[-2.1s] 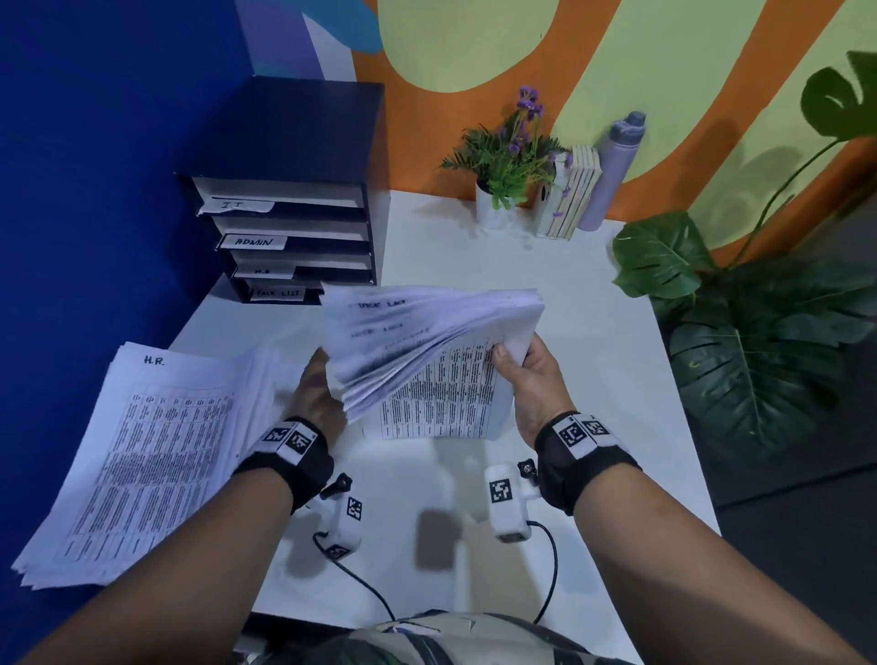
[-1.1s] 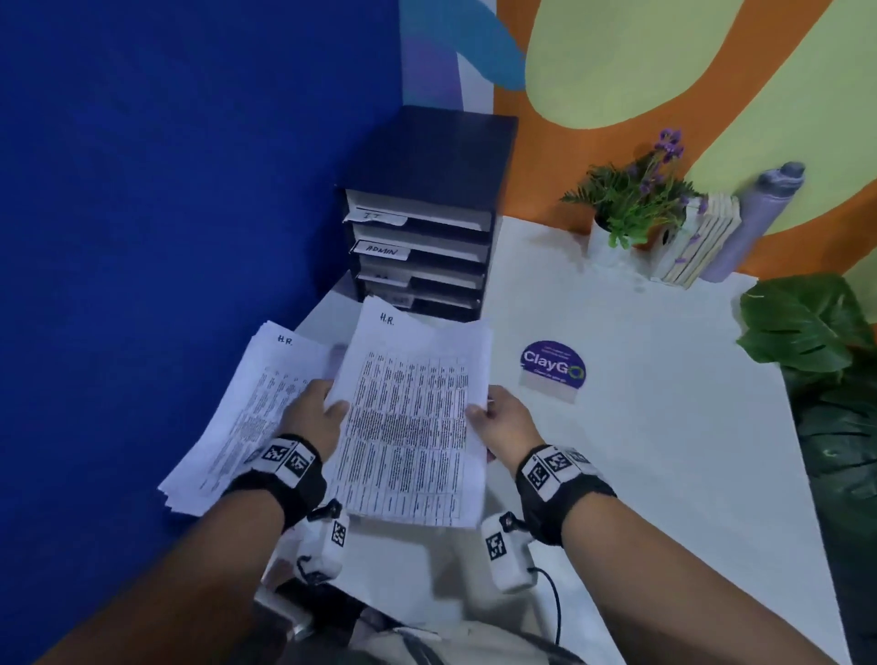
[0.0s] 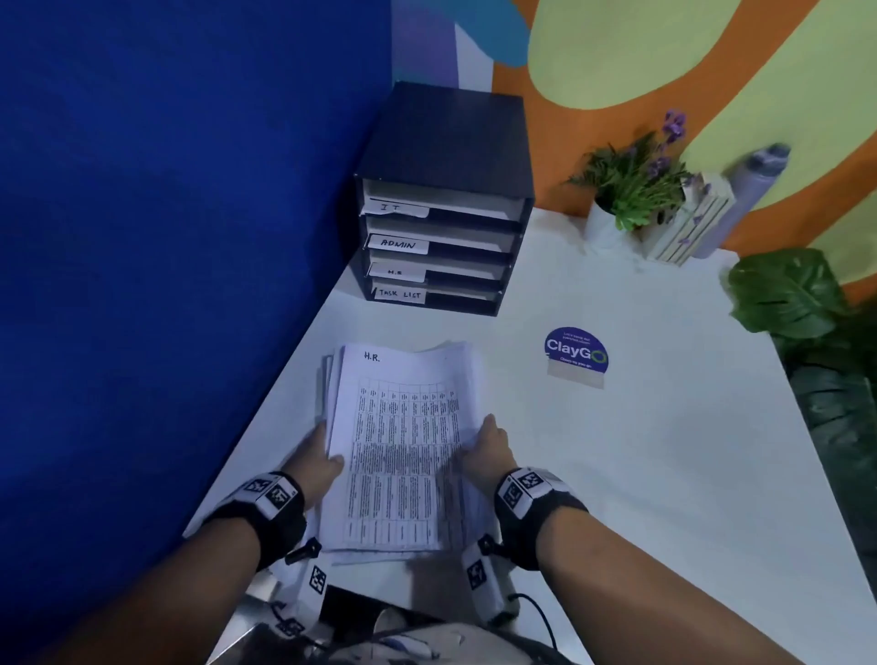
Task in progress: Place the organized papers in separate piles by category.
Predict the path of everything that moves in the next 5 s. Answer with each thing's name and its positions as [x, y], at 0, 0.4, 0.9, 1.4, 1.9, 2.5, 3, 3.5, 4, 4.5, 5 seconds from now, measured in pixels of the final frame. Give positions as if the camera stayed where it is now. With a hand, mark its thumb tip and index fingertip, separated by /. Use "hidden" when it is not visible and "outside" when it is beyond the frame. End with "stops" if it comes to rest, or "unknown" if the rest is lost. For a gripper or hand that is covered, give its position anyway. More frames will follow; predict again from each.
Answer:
large stack of mixed printed papers: [400, 455] [514, 471] [567, 489] [514, 491] [530, 495] [525, 590] stops
batch of H.R. sheets: hidden hidden hidden hidden hidden [594, 487] [586, 480] [586, 468] [590, 470] [616, 455] [663, 354]
left hand: [342, 454]/[329, 413] [466, 482]/[447, 421] [504, 486]/[484, 409] [447, 435]/[443, 409] [463, 442]/[447, 424] [451, 427]/[433, 390] [465, 425]/[440, 390] [465, 408]/[458, 397] [470, 411]/[464, 399] [486, 361]/[469, 364] [542, 344]/[527, 328]
right hand: [463, 454]/[482, 430] [583, 480]/[603, 445] [639, 508]/[634, 436] [563, 489]/[579, 443] [595, 447]/[602, 446] [630, 466]/[628, 454] [626, 460]/[623, 442] [630, 448]/[621, 424] [626, 446]/[625, 420] [634, 424]/[636, 414] [627, 414]/[644, 389]

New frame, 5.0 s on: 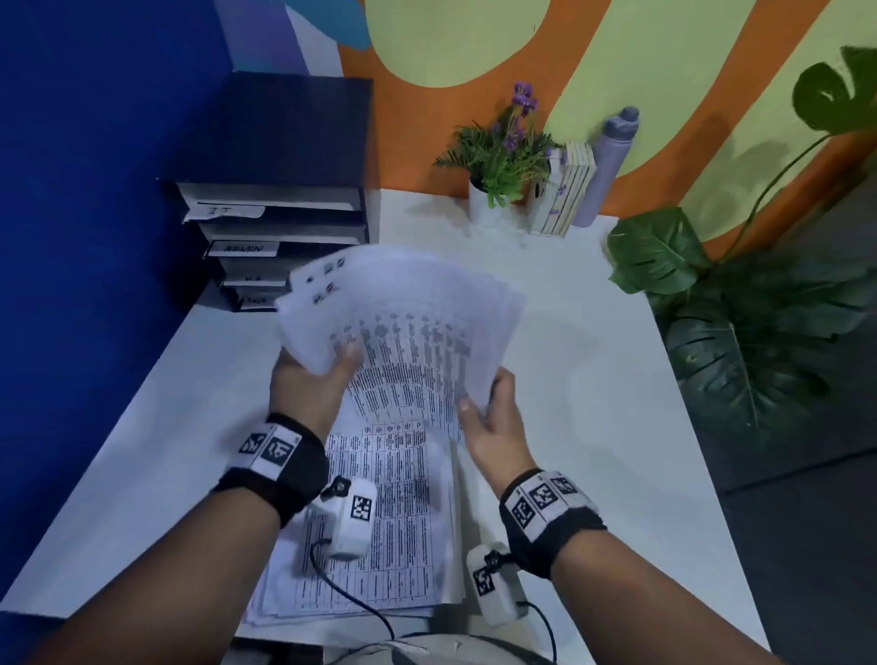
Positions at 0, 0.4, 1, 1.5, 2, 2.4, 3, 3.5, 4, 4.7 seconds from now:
large stack of mixed printed papers: [373, 528] [373, 528] [373, 528] [373, 528] [374, 500] [357, 588] stops
batch of H.R. sheets: [401, 343] [483, 321] [599, 365] [608, 338] [601, 340] stops
single HR sheet: hidden hidden [375, 492] [375, 492] [387, 493] [419, 456] [404, 468] [507, 404] [589, 336] [602, 341]
batch of Task List sheets: hidden hidden hidden hidden hidden hidden hidden [391, 459] [416, 446] [404, 450]
left hand: [353, 341]/[335, 326] [383, 367]/[360, 329] [364, 462]/[337, 411] [330, 472]/[295, 410] [322, 476]/[315, 450] [329, 440]/[318, 454] [307, 443]/[295, 427] [323, 430]/[314, 414] [352, 427]/[331, 414] [347, 435]/[319, 421]
right hand: [465, 398]/[478, 370] [558, 390]/[557, 382] [578, 428]/[563, 404] [574, 394]/[571, 370] [440, 457]/[452, 443] [478, 442]/[478, 430] [466, 446]/[464, 440] [592, 408]/[596, 382] [632, 356]/[632, 322] [530, 351]/[530, 347]

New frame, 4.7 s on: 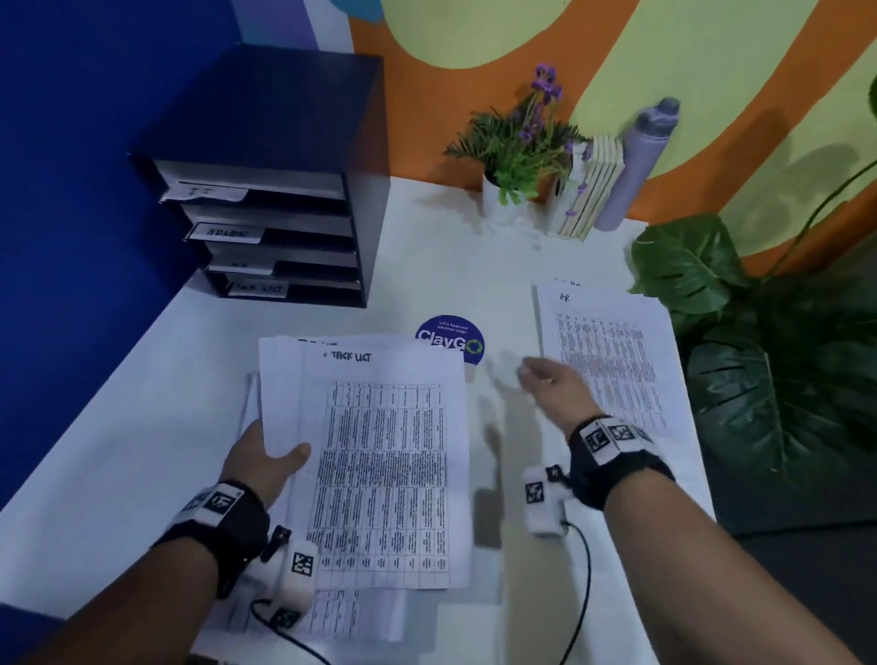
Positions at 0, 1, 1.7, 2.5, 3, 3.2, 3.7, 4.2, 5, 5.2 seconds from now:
batch of Task List sheets: [373, 463] [357, 475] [351, 490] [558, 560] [604, 557] [604, 557] [604, 557] [604, 557] [604, 557] hidden
batch of Task List sheets: hidden hidden hidden [317, 504] [336, 524] [336, 518] [324, 509] [337, 493] [478, 487] [566, 538]
left hand: [309, 443]/[285, 424] [247, 436]/[261, 414] [272, 442]/[259, 446] [274, 477]/[252, 413] [293, 489]/[257, 409] [288, 466]/[278, 446] [246, 456]/[240, 437] [257, 450]/[232, 392] [321, 434]/[320, 406] [327, 488]/[322, 422]
right hand: [519, 370]/[522, 363] [447, 463]/[444, 449] [439, 468]/[444, 461] [637, 539]/[659, 478] [451, 469]/[467, 464] [410, 464]/[440, 446] [445, 471]/[429, 464] [451, 468]/[446, 451] [570, 464]/[583, 425] [662, 514]/[667, 473]

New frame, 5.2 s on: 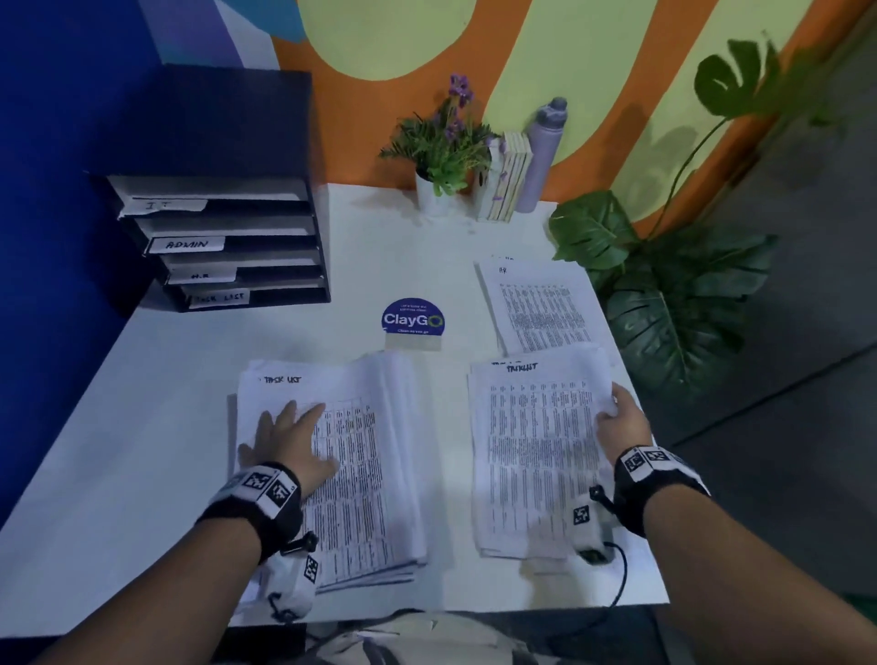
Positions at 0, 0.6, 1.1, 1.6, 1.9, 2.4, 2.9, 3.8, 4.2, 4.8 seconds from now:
batch of Task List sheets: [543, 452] [585, 461] [593, 453] [593, 453] [593, 453] [593, 453] [593, 453] [593, 453] hidden hidden
batch of Task List sheets: [333, 470] [333, 470] [340, 479] [319, 479] [343, 465] [380, 441] [391, 445] [394, 420] [550, 433] [591, 452]
left hand: [335, 456]/[318, 401] [345, 481]/[322, 413] [269, 460]/[259, 422] [242, 456]/[241, 428] [277, 437]/[259, 422] [284, 422]/[270, 411] [284, 412]/[271, 406] [318, 388]/[323, 368] [330, 406]/[308, 373] [314, 460]/[258, 418]
right hand: [609, 415]/[608, 386] [538, 458]/[527, 420] [394, 438]/[413, 419] [364, 445]/[378, 426] [384, 411]/[418, 391] [444, 407]/[444, 403] [454, 411]/[453, 398] [450, 396]/[463, 358] [610, 408]/[612, 376] [441, 409]/[443, 399]

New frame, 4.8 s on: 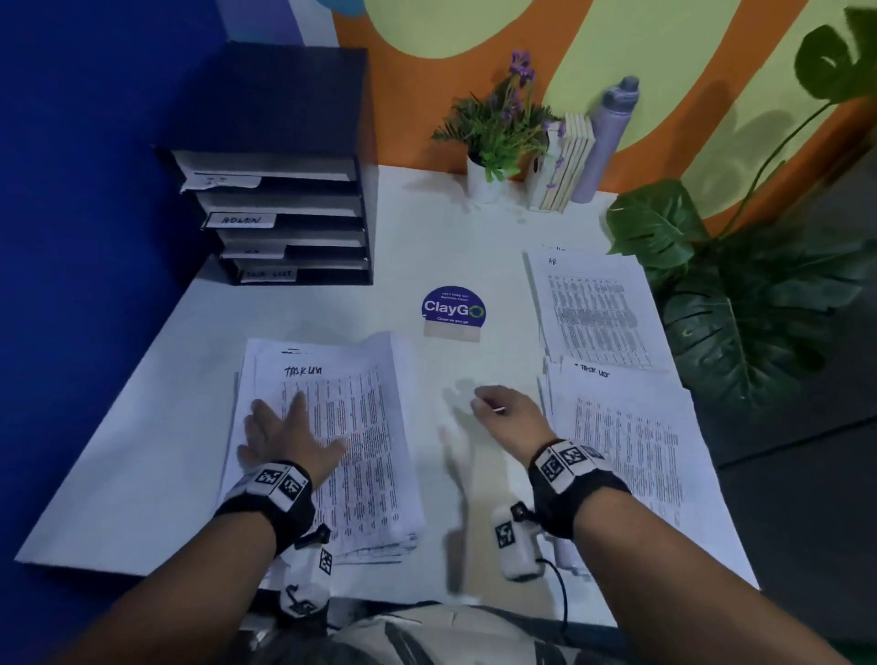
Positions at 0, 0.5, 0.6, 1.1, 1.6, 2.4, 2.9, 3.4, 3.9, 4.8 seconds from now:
batch of Task List sheets: [333, 450] [382, 420] [384, 414] [383, 423] [393, 419] [395, 434] [393, 427] [383, 433] [390, 426] [377, 329]
left hand: [343, 440]/[294, 394] [296, 419]/[273, 396] [305, 408]/[294, 396] [308, 424]/[291, 412] [298, 416]/[286, 406] [300, 410]/[296, 402] [306, 404]/[296, 394] [295, 408]/[288, 395] [287, 386]/[293, 396] [328, 352]/[322, 331]
right hand: [472, 403]/[475, 393] [443, 411]/[446, 401] [446, 407]/[442, 394] [450, 408]/[450, 411] [463, 413]/[462, 394] [467, 414]/[466, 395] [468, 409]/[464, 398] [463, 411]/[455, 387] [466, 401]/[463, 394] [459, 345]/[469, 321]

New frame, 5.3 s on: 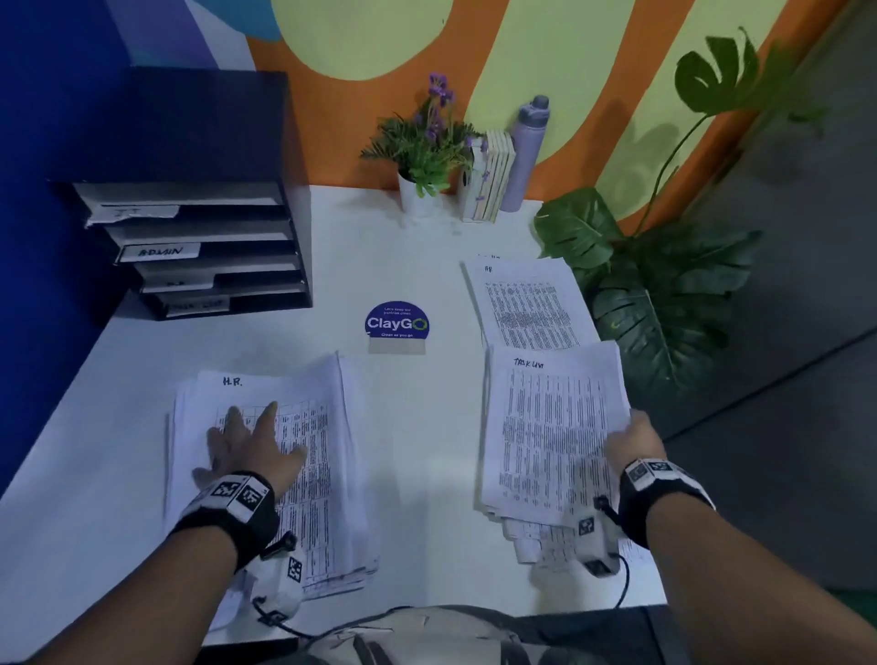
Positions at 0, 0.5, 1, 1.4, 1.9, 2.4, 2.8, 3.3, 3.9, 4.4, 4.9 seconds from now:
batch of Task List sheets: [555, 436] [577, 437] [593, 442] stops
batch of H.R. sheets: [274, 473] [274, 473] [274, 473] [292, 472] [307, 457] [324, 461] [343, 476] [334, 467] [330, 460] [326, 438] [413, 318]
left hand: [303, 447]/[272, 404] [313, 459]/[274, 417] [289, 483]/[210, 439] [270, 487]/[240, 434] [221, 448]/[220, 455] [200, 438]/[187, 420] [254, 443]/[247, 449] [251, 447]/[239, 433] [239, 434]/[230, 425] [265, 407]/[256, 393] [260, 430]/[234, 393]
right hand: [615, 440]/[621, 424] [519, 465]/[506, 425] [389, 413]/[398, 399] [335, 431]/[367, 408] [386, 415]/[406, 398] [394, 432]/[399, 419] [416, 446]/[411, 423] [412, 423]/[410, 406] [407, 422]/[403, 403] [395, 381]/[391, 368] [470, 347]/[472, 331]

